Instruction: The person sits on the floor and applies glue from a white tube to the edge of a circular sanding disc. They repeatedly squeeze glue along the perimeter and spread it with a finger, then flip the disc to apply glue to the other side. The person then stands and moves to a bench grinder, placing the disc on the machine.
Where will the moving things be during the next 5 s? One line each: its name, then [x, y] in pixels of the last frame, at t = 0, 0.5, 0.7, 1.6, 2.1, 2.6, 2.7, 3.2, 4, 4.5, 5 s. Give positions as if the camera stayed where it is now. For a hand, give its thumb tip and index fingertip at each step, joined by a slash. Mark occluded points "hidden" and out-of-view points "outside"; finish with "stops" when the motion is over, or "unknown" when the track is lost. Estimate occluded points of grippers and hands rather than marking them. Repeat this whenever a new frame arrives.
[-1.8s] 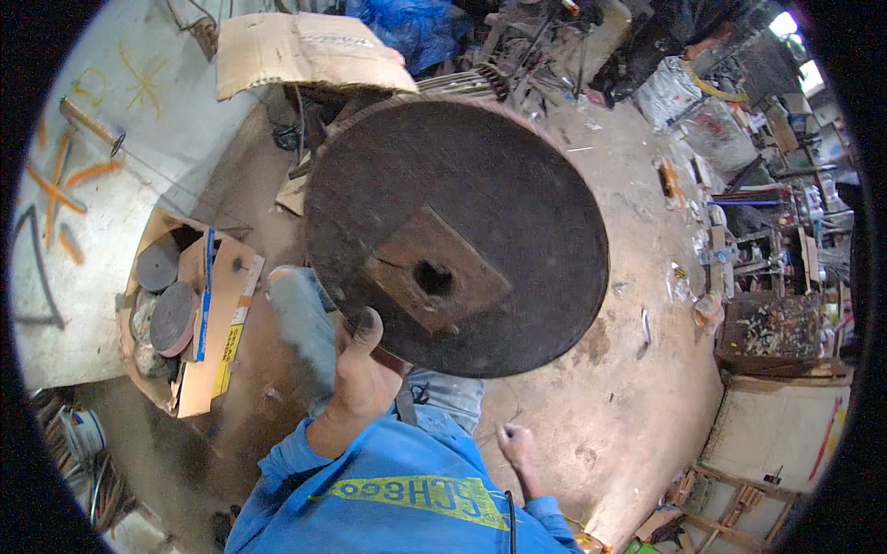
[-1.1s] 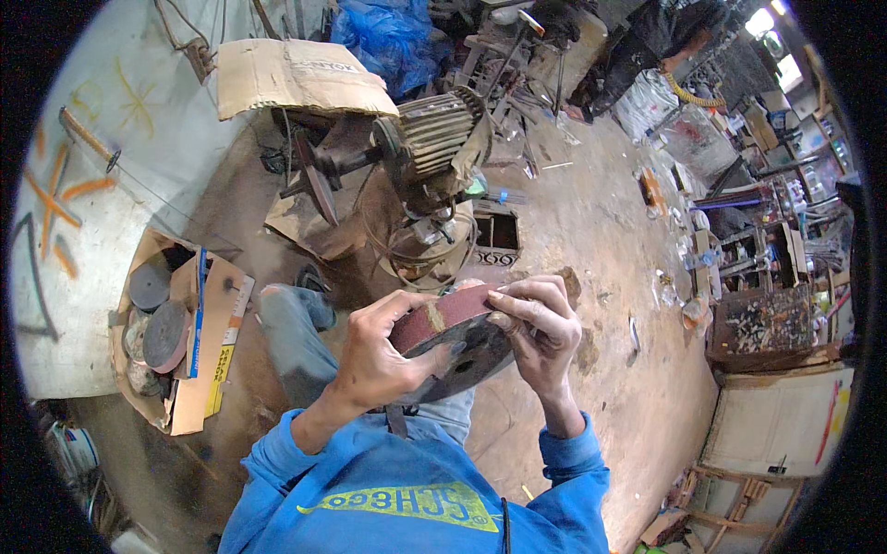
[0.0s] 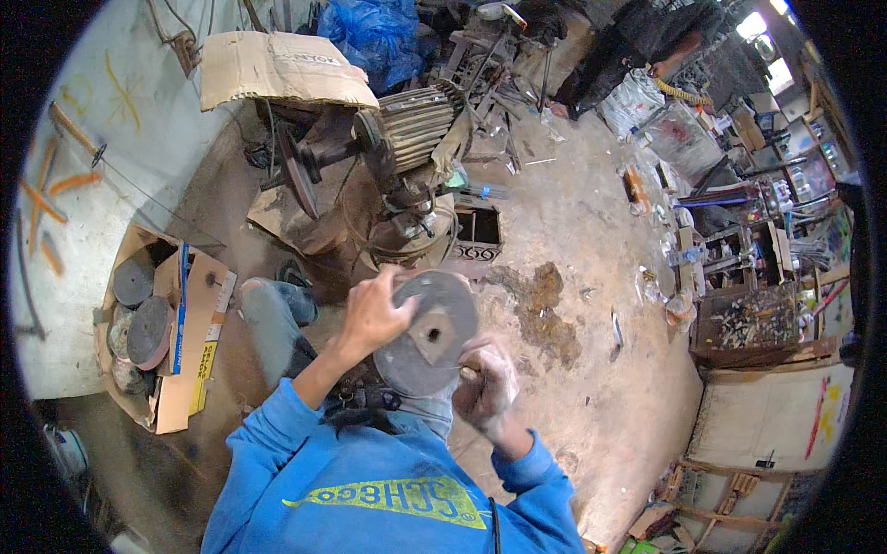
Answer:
dark sanding disc with red abrasive rim: [427, 332] [413, 333] [421, 334] [372, 368] [339, 363] [347, 368] [348, 367] [345, 320] [338, 283] [338, 280] [336, 274]
left hand: [419, 303]/[409, 273] [382, 317]/[361, 301] [406, 319]/[378, 283] [395, 398]/[358, 337] [349, 383]/[327, 339] [358, 387]/[332, 347] [358, 387]/[335, 347] [322, 293]/[327, 268] [311, 265]/[302, 251] [312, 262]/[301, 254] [311, 289]/[303, 255]
right hand: [466, 350]/[470, 346] [746, 444]/[754, 432] [752, 420]/[764, 409] [523, 325]/[528, 285] [367, 375]/[363, 333] [379, 376]/[379, 332] [381, 376]/[382, 332] [380, 273]/[378, 260] [372, 229]/[375, 228] [371, 229]/[373, 227] [374, 252]/[383, 235]

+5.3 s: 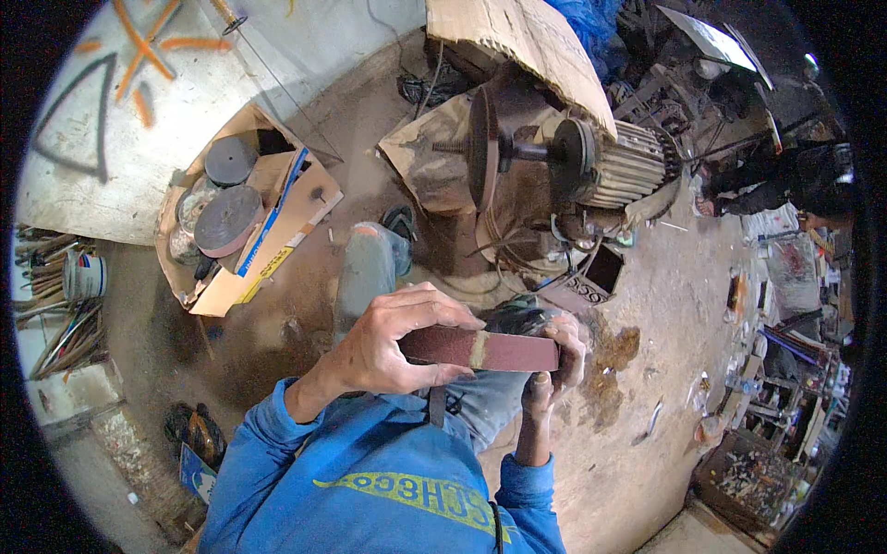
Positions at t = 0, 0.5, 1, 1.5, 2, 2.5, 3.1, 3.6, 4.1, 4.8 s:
dark sanding disc with red abrasive rim: [478, 350] [456, 329] [431, 272] [434, 243] [433, 237] [431, 252] [443, 329] [406, 240] [406, 233] [432, 305]
left hand: [461, 377]/[471, 327] [422, 350]/[433, 304] [409, 295]/[417, 260] [423, 258]/[433, 226] [425, 253]/[434, 222] [416, 267]/[424, 236] [402, 294]/[404, 246] [392, 220]/[406, 224] [398, 223]/[414, 216] [389, 263]/[399, 233]
right hand: [537, 369]/[550, 330] [529, 333]/[547, 304] [433, 271]/[486, 254] [458, 249]/[473, 234] [457, 244]/[472, 229] [470, 270]/[495, 255] [484, 334]/[516, 314] [452, 257]/[461, 239] [451, 244]/[458, 224] [473, 320]/[479, 304]

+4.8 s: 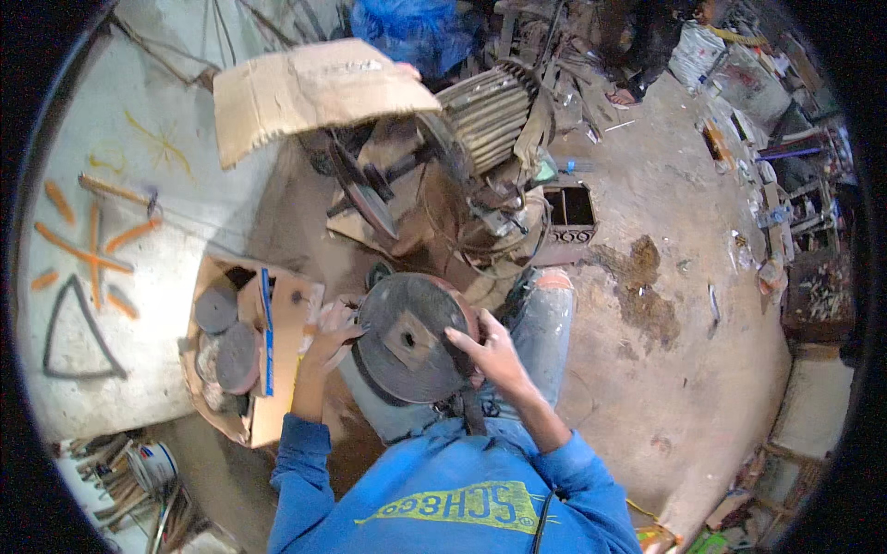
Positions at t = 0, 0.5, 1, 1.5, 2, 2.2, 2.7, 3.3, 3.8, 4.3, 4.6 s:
dark sanding disc with red abrasive rim: [414, 337] [487, 406] [473, 405] [375, 316] [371, 292] [368, 291] [369, 291] [409, 394] [445, 403] [459, 395] [480, 398]
left hand: [362, 322]/[360, 293] [477, 424]/[478, 388] [449, 428]/[442, 372] [365, 357]/[352, 320] [359, 330]/[348, 296] [357, 329]/[347, 294] [359, 328]/[348, 294] [361, 420]/[348, 367] [418, 400]/[420, 391] [290, 361]/[307, 353] [372, 421]/[358, 361]
right hand: [447, 330]/[454, 312] [527, 417]/[511, 382] [520, 420]/[511, 381] [397, 312]/[421, 277] [392, 277]/[405, 255] [392, 274]/[402, 254] [388, 277]/[406, 253] [455, 412]/[449, 372] [488, 414]/[494, 376] [512, 409]/[518, 372] [532, 415]/[539, 379]

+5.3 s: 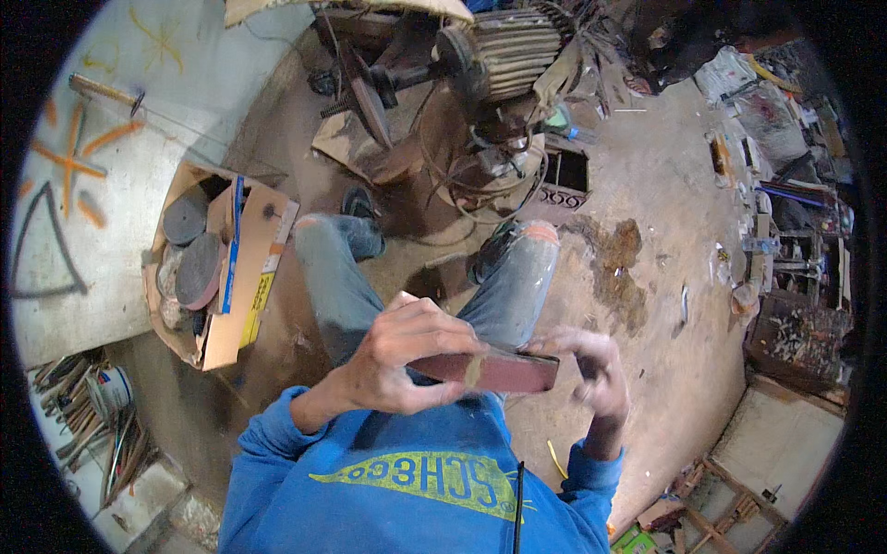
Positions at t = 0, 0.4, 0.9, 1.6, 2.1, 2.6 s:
dark sanding disc with red abrasive rim: [478, 370] [475, 332] [466, 326] [482, 339] stops
left hand: [458, 381]/[475, 347] [468, 305]/[478, 281] [461, 289]/[475, 272] [477, 347]/[477, 307] [465, 346]/[485, 324] [464, 346]/[485, 343]
right hand: [543, 363]/[538, 332] [519, 180]/[527, 174] [479, 162]/[478, 164] [496, 344]/[500, 326] [503, 339]/[499, 317] [505, 344]/[505, 310]

